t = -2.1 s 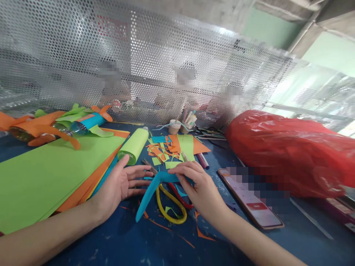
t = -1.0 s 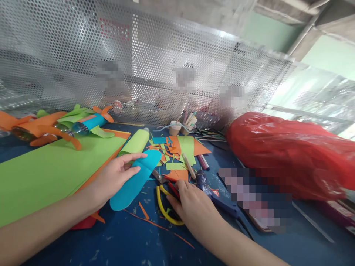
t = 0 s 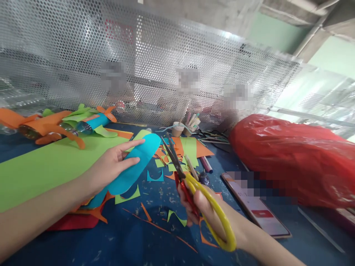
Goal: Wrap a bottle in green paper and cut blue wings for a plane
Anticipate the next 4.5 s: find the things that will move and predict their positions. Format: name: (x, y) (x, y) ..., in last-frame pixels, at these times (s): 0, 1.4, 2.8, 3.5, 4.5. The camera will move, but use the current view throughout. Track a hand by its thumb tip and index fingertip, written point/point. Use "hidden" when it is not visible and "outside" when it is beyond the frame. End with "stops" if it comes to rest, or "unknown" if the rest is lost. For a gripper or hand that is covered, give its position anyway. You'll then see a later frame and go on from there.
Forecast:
blue rounded paper wing: (136, 163) (141, 177) stops
scissors with yellow and red handles: (191, 188) (183, 206) stops
left hand: (145, 157)/(145, 139) (147, 175)/(156, 150) stops
right hand: (192, 189)/(186, 207) (185, 221)/(197, 236) (183, 227)/(192, 234) (182, 222)/(189, 235) (181, 224)/(182, 234)

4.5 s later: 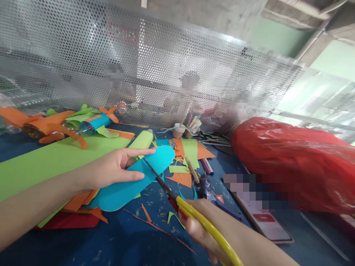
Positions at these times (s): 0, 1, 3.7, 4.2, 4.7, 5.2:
blue rounded paper wing: (140, 177) (137, 185) (136, 187) stops
scissors with yellow and red handles: (182, 205) (181, 213) stops
left hand: (147, 177)/(156, 150) (144, 185)/(157, 156) (141, 189)/(155, 157) (142, 190)/(155, 157) (144, 189)/(156, 157) (145, 191)/(158, 160)
right hand: (181, 226)/(183, 236) (188, 243)/(189, 244) (187, 243)/(182, 243) (184, 242)/(180, 241) (182, 239)/(182, 240) (188, 238)/(191, 245)

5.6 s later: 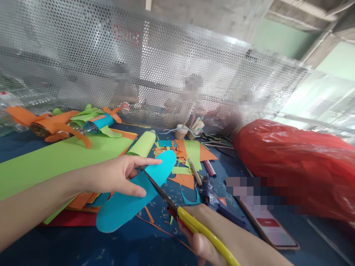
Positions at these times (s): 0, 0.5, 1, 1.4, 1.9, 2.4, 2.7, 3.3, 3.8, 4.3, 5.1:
blue rounded paper wing: (139, 189) (139, 189) (138, 190) (137, 180) (139, 183) (154, 210) (161, 211) (162, 212) (158, 178) (156, 169) (156, 169)
scissors with yellow and red handles: (183, 215) (183, 215) (183, 215) (184, 213) (181, 195) stops
blue rectangular paper strip: (165, 143) (165, 143) (165, 143) (165, 143) (165, 143) (165, 143) (165, 143) (165, 143) (165, 143) (164, 142) (180, 112)
left hand: (148, 195)/(163, 162) (149, 195)/(163, 162) (149, 195)/(163, 161) (147, 179)/(154, 153) (150, 179)/(157, 156) (161, 210)/(168, 180) (158, 219)/(167, 191) (165, 198)/(166, 178) (150, 188)/(158, 180) (157, 204)/(164, 191) (155, 187)/(162, 183)
right hand: (187, 240)/(196, 243) (189, 242)/(183, 243) (185, 241)/(182, 241) (177, 240)/(188, 232) (182, 194)/(187, 192) (173, 193)/(168, 192) (176, 186)/(174, 188) (166, 208)/(166, 194) (167, 170)/(165, 165) (163, 145)/(164, 141) (189, 109)/(186, 106)

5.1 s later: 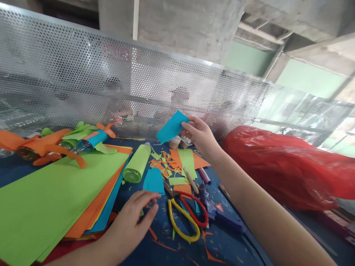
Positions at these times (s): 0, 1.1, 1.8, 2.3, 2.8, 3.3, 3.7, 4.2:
blue rectangular paper strip: (172, 127) (149, 229) (156, 215) (165, 222) (172, 209) (174, 201) stops
left hand: (155, 202)/(162, 197) (146, 183)/(158, 187) (159, 200)/(165, 197) (169, 246)/(171, 241) (169, 228)/(172, 210) (168, 216)/(168, 214) (168, 215)/(165, 220) (168, 214)/(166, 219)
right hand: (180, 124)/(177, 122) outside (166, 226)/(172, 232) (170, 213)/(177, 206) (180, 198)/(184, 200) (186, 187)/(189, 194) (188, 186)/(189, 189) (188, 187)/(190, 189)

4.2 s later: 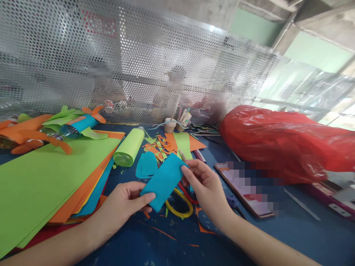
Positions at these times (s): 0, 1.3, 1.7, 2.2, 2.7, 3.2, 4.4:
blue rectangular paper strip: (164, 183) (165, 185) (164, 184) (164, 185) (163, 185) (158, 174) (153, 169)
left hand: (159, 194)/(158, 198) (161, 207)/(162, 204) (159, 205)/(160, 203) (161, 206)/(161, 204) (159, 205)/(158, 207) (161, 199)/(161, 198) (157, 190)/(158, 187)
right hand: (181, 166)/(183, 168) (180, 165)/(184, 169) (180, 166)/(183, 169) (178, 168)/(183, 170) (179, 167)/(182, 169) (156, 207)/(161, 203) (165, 192)/(162, 186)

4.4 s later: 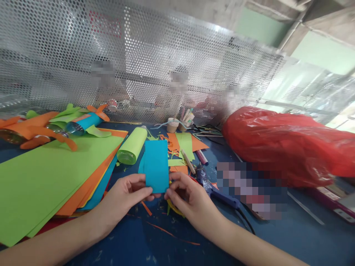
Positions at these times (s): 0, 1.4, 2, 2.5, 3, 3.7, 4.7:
blue rectangular paper strip: (156, 167) (148, 175) (145, 178) (149, 175) (149, 176) (145, 177) (145, 178)
left hand: (160, 188)/(161, 185) (163, 202)/(164, 201) (164, 206)/(163, 206) (162, 204)/(164, 200) (163, 204)/(162, 199) (164, 206)/(165, 200) (148, 168)/(152, 172)
right hand: (167, 190)/(165, 184) (167, 185)/(165, 209) (159, 200)/(164, 206) (164, 188)/(162, 209) (156, 206)/(159, 201) (161, 201)/(166, 207) (168, 186)/(173, 199)

